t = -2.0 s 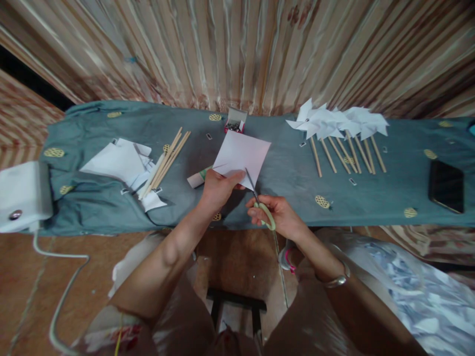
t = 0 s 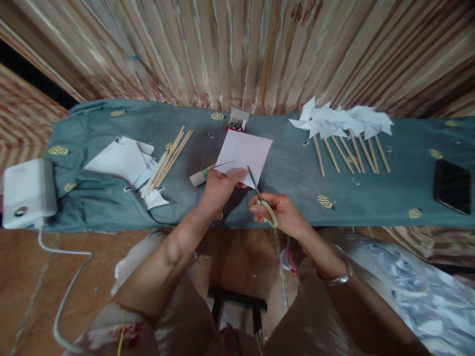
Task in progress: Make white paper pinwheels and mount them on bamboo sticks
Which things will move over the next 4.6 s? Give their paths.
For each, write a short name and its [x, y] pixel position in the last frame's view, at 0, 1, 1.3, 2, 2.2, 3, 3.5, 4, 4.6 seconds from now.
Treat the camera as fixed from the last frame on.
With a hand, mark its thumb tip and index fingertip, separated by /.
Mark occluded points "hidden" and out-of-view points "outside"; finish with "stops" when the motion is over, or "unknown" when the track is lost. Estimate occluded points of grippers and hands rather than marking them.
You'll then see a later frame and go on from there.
white paper square: [244, 158] [260, 171] [272, 181] [289, 163] [294, 158] [245, 151] [236, 153] [239, 155] [241, 157]
green-handled scissors: [260, 200] [308, 171] [302, 162] [325, 153] [329, 151] [280, 167] [267, 201] stops
left hand: [247, 171]/[244, 169] [251, 182]/[248, 182] [264, 191]/[263, 190] [265, 186]/[263, 190] [267, 183]/[264, 186] [236, 151]/[241, 147] [228, 153]/[233, 152] [232, 156]/[238, 154] [234, 157]/[239, 155]
right hand: [248, 209]/[251, 212] [292, 173]/[287, 172] [278, 172]/[284, 165] [298, 157]/[306, 156] [302, 152]/[310, 153] [265, 166]/[264, 166] [261, 210]/[254, 213] [259, 213]/[254, 213] [259, 214]/[255, 214]

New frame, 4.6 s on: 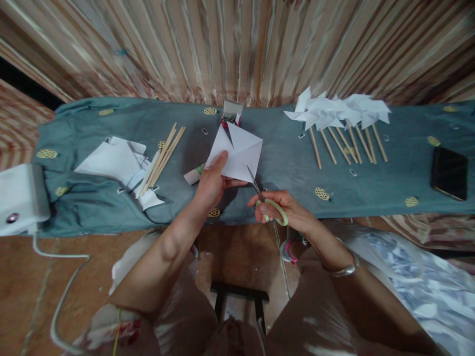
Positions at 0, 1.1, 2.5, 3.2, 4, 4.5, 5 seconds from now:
white paper square: [235, 152] [234, 153] [240, 159] [239, 157] [228, 149] [254, 174] [261, 163]
green-handled scissors: [262, 198] [261, 198] [260, 196] [260, 194] [272, 204] [309, 169] [297, 166]
left hand: [227, 153]/[233, 151] [225, 154]/[232, 149] [232, 158]/[237, 156] [231, 158]/[236, 156] [219, 150]/[222, 146] [247, 169]/[248, 169] [240, 154]/[257, 163]
right hand: [254, 210]/[251, 210] [253, 209]/[252, 211] [250, 207]/[252, 209] [246, 206]/[252, 207] [267, 219]/[266, 218] [287, 177]/[291, 169] [277, 173]/[283, 168]

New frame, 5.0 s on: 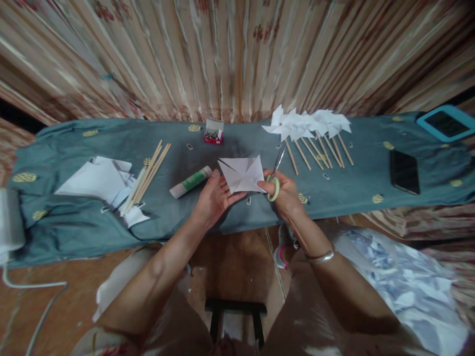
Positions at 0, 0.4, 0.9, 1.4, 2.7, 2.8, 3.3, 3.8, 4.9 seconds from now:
white paper square: [242, 174] [228, 170] [226, 163] [224, 158] [218, 159] [219, 160] [219, 160] [218, 159] [224, 163]
green-handled scissors: [274, 175] [259, 175] [252, 175] [250, 172] [233, 197] [233, 197] [234, 198] [234, 199] [237, 196]
left hand: [220, 169]/[239, 175] [249, 184]/[243, 184] [222, 170]/[226, 169] [230, 175]/[225, 174] [224, 174]/[220, 178] [224, 173]/[221, 177] [224, 174]/[221, 178] [223, 174]/[220, 177] [230, 178]/[226, 184]
right hand: [257, 183]/[263, 178] [241, 180]/[249, 175] [232, 180]/[240, 173] [232, 176]/[239, 174] [224, 205]/[229, 212] [224, 205]/[229, 213] [225, 205]/[228, 214] [222, 209]/[228, 212] [224, 206]/[231, 209]

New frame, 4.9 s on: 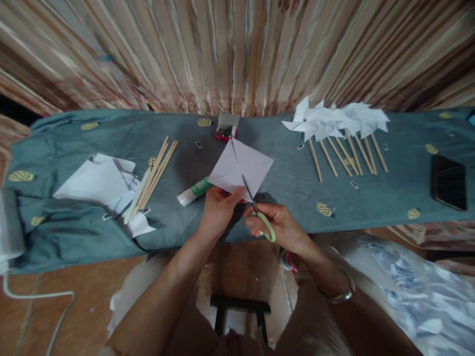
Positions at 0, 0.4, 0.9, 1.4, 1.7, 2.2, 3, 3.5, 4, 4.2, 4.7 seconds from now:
white paper square: [240, 168] [239, 168] [240, 169] [250, 186] [255, 199] [251, 199] stops
green-handled scissors: [257, 212] [256, 210] [257, 212] [302, 201] [296, 188] [302, 188] stops
left hand: [248, 188]/[242, 193] [248, 188]/[242, 191] [248, 187]/[242, 190] [255, 205]/[248, 201] [247, 208]/[244, 193] [249, 215]/[255, 201] [249, 215]/[241, 189] [247, 228]/[250, 205] [231, 237]/[238, 220] [225, 240]/[230, 229] [197, 196]/[196, 185]
right hand: [242, 224]/[247, 223] [240, 223]/[247, 222] [242, 224]/[247, 224] [291, 214]/[296, 202] [299, 197]/[303, 182] [262, 206]/[253, 194] [258, 204]/[260, 184] [260, 217]/[248, 204] [276, 228]/[263, 218] [283, 229]/[270, 223] [264, 215]/[250, 206]

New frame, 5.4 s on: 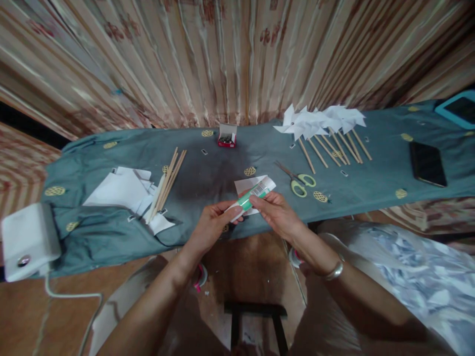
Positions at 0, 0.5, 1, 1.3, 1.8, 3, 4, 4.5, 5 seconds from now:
green and white glue stick: [252, 197] [274, 186] [287, 173] [277, 175] [269, 174] [261, 177] [265, 185] [270, 186] [271, 181]
white glue stick cap: [232, 212] [222, 193] [217, 185] stops
left hand: [246, 207]/[248, 211] [225, 195]/[229, 184] [260, 215]/[262, 201] [263, 218]/[264, 200] [262, 220]/[263, 201] [263, 221]/[259, 204] [264, 223]/[262, 204] stops
right hand: [251, 196]/[246, 199] [278, 177]/[271, 185] [274, 182]/[277, 183] [263, 187]/[270, 185] [257, 186]/[265, 184] [251, 190]/[257, 185] [256, 198]/[260, 189] [259, 199]/[263, 189] [259, 194]/[265, 188]

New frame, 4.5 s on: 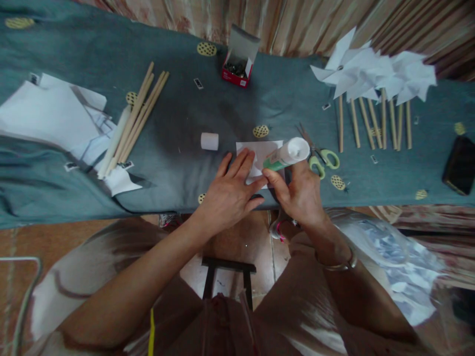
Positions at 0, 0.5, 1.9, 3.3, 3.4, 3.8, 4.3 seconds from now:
green and white glue stick: [284, 156] [288, 150] [277, 148] [292, 140] [291, 140] [283, 140] [277, 150]
right hand: [266, 172]/[273, 159] [268, 166]/[275, 158] [259, 165]/[266, 158] [267, 158]/[278, 156] [265, 158]/[275, 153] [260, 159]/[269, 156] [260, 167]/[266, 159]

